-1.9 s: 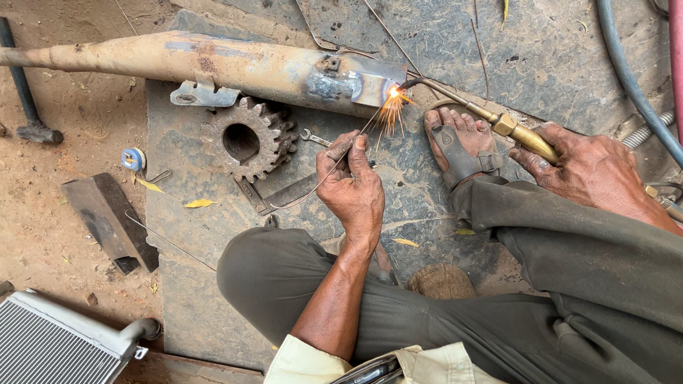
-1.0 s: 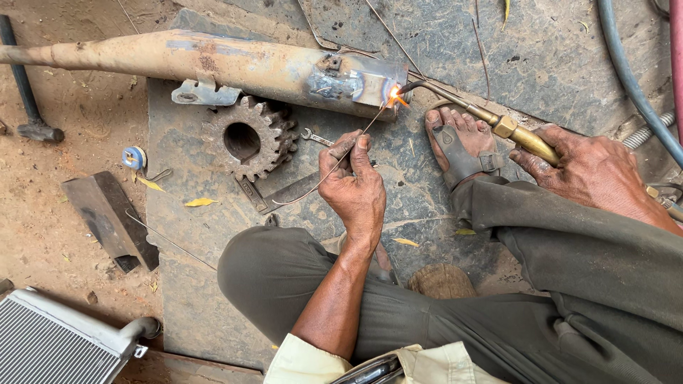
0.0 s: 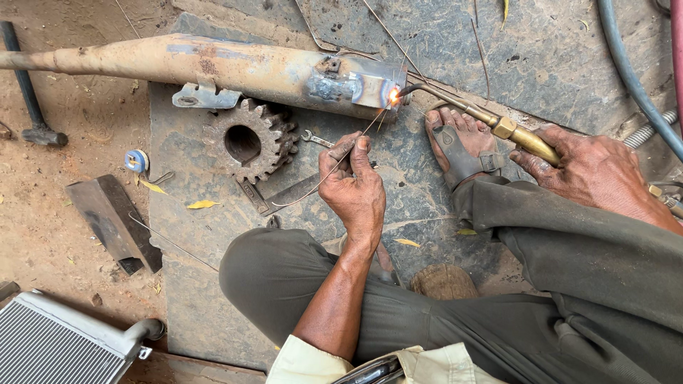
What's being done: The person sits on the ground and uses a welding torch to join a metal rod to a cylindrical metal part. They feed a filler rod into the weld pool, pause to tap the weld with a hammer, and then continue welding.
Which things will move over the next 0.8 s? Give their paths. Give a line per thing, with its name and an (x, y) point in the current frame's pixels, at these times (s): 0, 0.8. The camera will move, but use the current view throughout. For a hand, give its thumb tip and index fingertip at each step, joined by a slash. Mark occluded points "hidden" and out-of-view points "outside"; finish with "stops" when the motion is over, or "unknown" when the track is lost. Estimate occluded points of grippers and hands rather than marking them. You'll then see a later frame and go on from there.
brass gas welding torch: (504, 128) (485, 120)
thin metal filler rod: (337, 164) (379, 199)
left hand: (361, 144)/(357, 140) (399, 161)/(397, 145)
right hand: (519, 166)/(530, 148) (498, 170)/(487, 122)

